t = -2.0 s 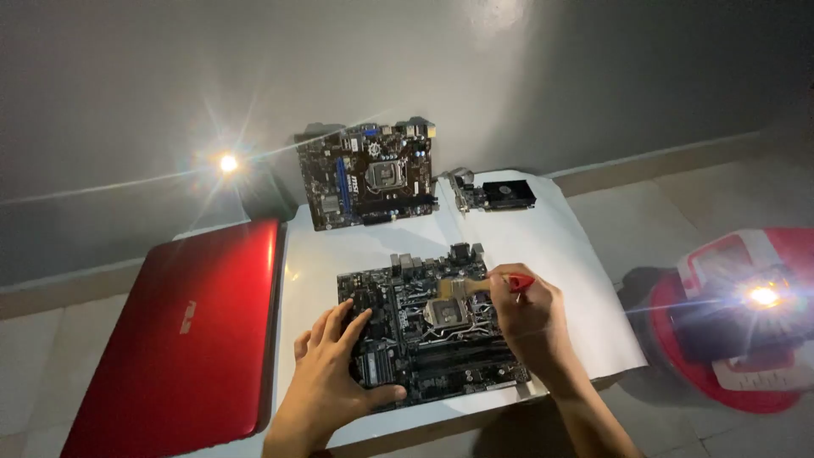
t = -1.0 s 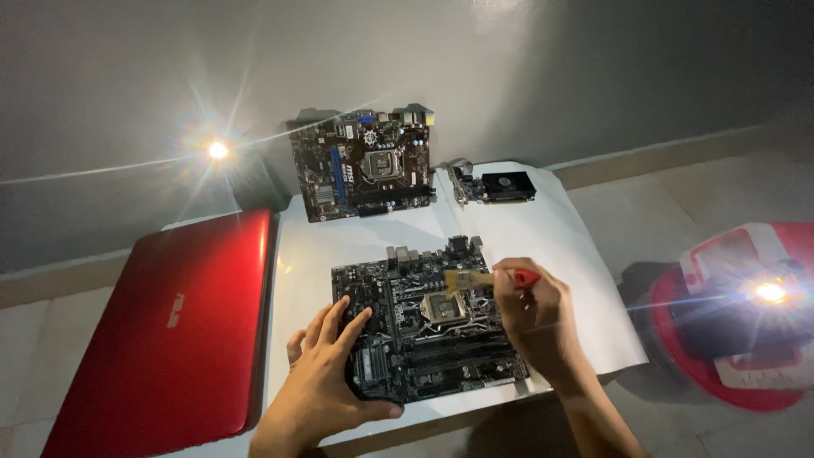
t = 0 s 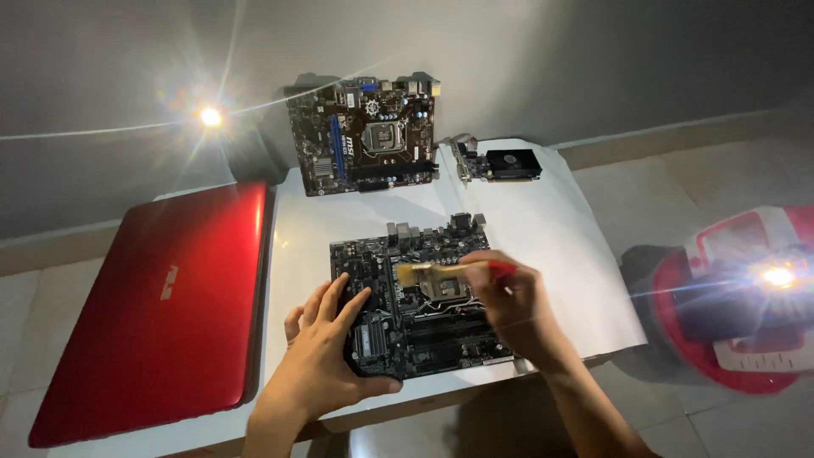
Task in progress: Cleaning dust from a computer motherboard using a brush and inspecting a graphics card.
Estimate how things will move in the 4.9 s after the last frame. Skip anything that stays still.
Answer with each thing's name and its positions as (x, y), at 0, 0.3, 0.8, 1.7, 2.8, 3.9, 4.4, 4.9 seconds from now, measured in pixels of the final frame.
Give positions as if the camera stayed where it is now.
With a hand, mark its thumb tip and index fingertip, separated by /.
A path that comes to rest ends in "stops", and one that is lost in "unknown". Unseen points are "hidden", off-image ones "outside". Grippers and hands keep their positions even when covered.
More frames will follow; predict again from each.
wooden paintbrush with red tip: (455, 271) (458, 271) (488, 265) (494, 271) (441, 279) (420, 213) (455, 208) (461, 204)
left hand: (394, 398)/(364, 297) (395, 397)/(364, 298) (395, 398)/(364, 299) (396, 395)/(361, 297) (375, 267)/(365, 236) (370, 279)/(361, 262) (369, 276)/(361, 264) (371, 267)/(363, 256)
right hand: (469, 273)/(456, 273) (471, 270)/(458, 278) (500, 261)/(490, 268) (494, 262)/(492, 272) (449, 289)/(442, 281) (442, 198)/(431, 202) (475, 195)/(465, 199) (483, 192)/(474, 197)

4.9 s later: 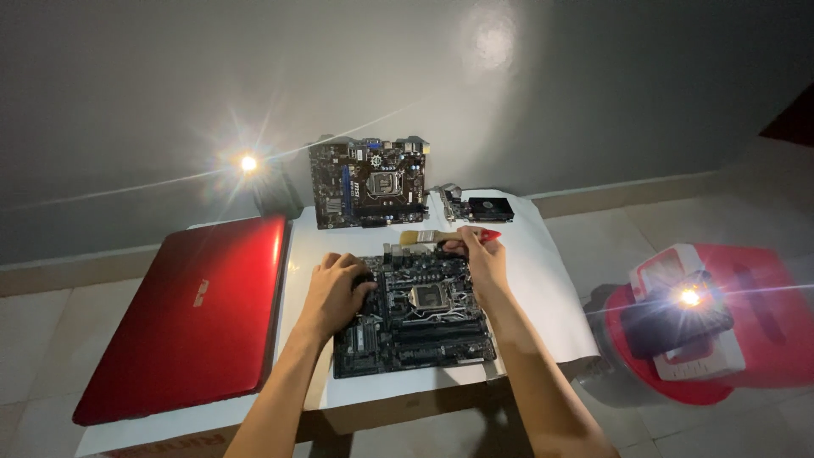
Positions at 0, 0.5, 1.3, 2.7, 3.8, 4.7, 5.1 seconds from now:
wooden paintbrush with red tip: (449, 237) (443, 227) (427, 245) (443, 250) (472, 251) (442, 248) (375, 259)
left hand: (373, 287)/(367, 278) (368, 277)/(362, 267) (370, 291)/(355, 265) (369, 289)/(355, 264) stops
right hand: (467, 228)/(460, 232) (460, 218)/(452, 222) (435, 227)/(427, 237) (460, 232)/(453, 236) (494, 237)/(490, 238) (453, 231)/(446, 236) (373, 258)/(372, 253)

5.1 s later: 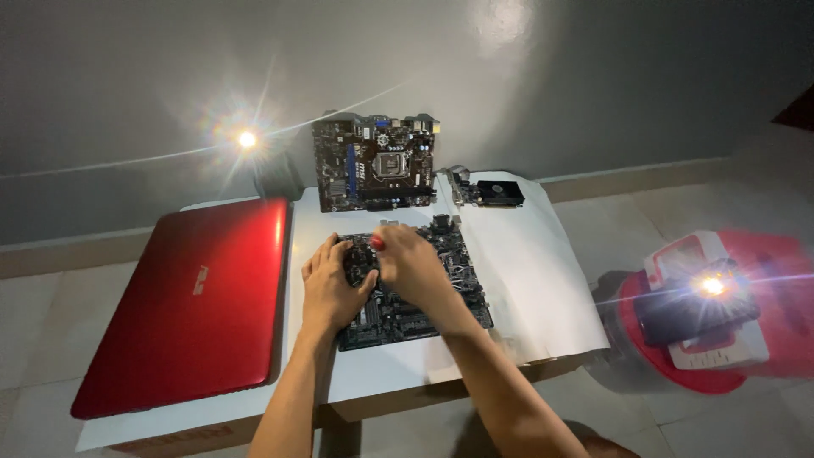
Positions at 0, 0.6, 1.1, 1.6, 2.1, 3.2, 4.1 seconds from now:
wooden paintbrush with red tip: (379, 246) (449, 216) (427, 243) (430, 248) (428, 240) (423, 251) (434, 245)
left hand: (373, 276)/(351, 247) (375, 276)/(340, 241) (374, 276)/(345, 244) (374, 274)/(347, 244) (375, 274)/(355, 246) (353, 276)/(355, 247) (351, 275)/(354, 245)
right hand: (377, 245)/(376, 239) (442, 202)/(439, 216) (437, 220)/(426, 244) (442, 223)/(433, 244) (439, 215)/(437, 252) (435, 229)/(425, 245) (449, 221)/(440, 232)

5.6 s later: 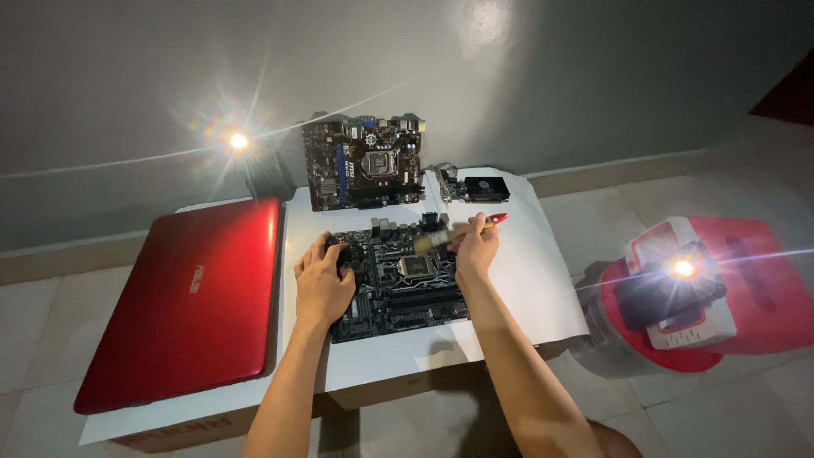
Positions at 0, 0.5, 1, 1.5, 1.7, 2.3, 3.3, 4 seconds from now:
wooden paintbrush with red tip: (459, 232) (457, 232) (442, 229) (435, 224) (432, 223) (429, 225) (434, 222) (342, 201)
left hand: (345, 273)/(346, 246) (345, 271)/(347, 244) (344, 272)/(346, 247) (346, 271)/(347, 244) (347, 273)/(346, 246) (347, 270)/(348, 244) (350, 275)/(330, 234) (346, 273)/(320, 230)
right hand: (486, 213)/(474, 219) (483, 212)/(470, 221) (462, 212)/(456, 218) (428, 218)/(429, 217) (420, 216)/(415, 214) (424, 219)/(411, 219) (428, 215)/(418, 219) (337, 202)/(338, 200)

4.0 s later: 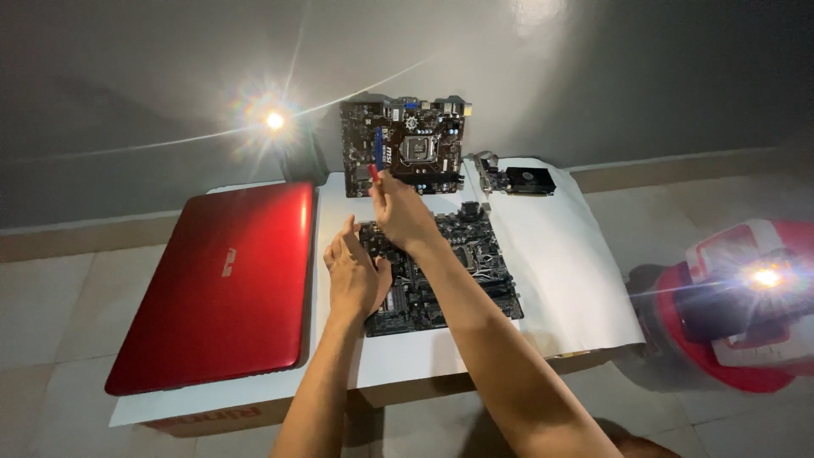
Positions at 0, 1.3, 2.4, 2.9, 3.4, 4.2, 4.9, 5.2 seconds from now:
wooden paintbrush with red tip: (378, 190) (429, 195) (482, 203) (475, 207) (511, 204) (502, 199) stops
left hand: (378, 265)/(353, 219) (393, 257)/(380, 233) stops
right hand: (373, 191)/(374, 188) (422, 204)/(419, 201) (459, 207)/(465, 212) (461, 211)/(459, 217) (498, 206)/(496, 210) (489, 198)/(488, 201) (487, 199)/(492, 203) (488, 203)/(490, 208)

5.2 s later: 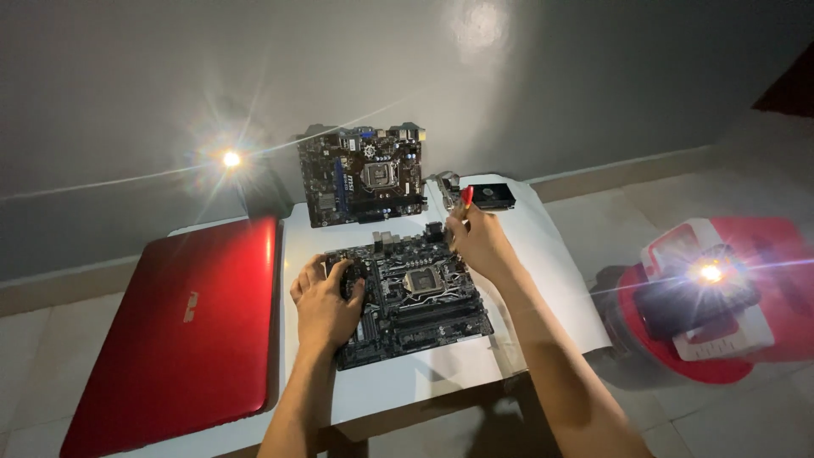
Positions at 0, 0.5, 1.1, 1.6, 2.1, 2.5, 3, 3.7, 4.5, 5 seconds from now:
wooden paintbrush with red tip: (460, 215) (466, 216) (460, 218) (461, 221) (456, 222) (461, 219) (463, 218) (464, 217) (386, 237) (364, 237)
left hand: (364, 286)/(350, 263) (363, 287)/(349, 264) (362, 287)/(349, 265) (363, 286)/(350, 264) (364, 287)/(351, 265) (366, 287)/(352, 264) (365, 282)/(352, 259) (365, 284)/(353, 262) (349, 281)/(349, 259) (344, 294)/(341, 257)
right hand: (450, 222)/(453, 227) (453, 223)/(457, 222) (449, 222)/(453, 224) (450, 227)/(457, 233) (449, 231)/(454, 237) (451, 225)/(454, 230) (455, 226)/(456, 235) (456, 217)/(452, 218) (377, 244)/(381, 259) (357, 234)/(358, 243)

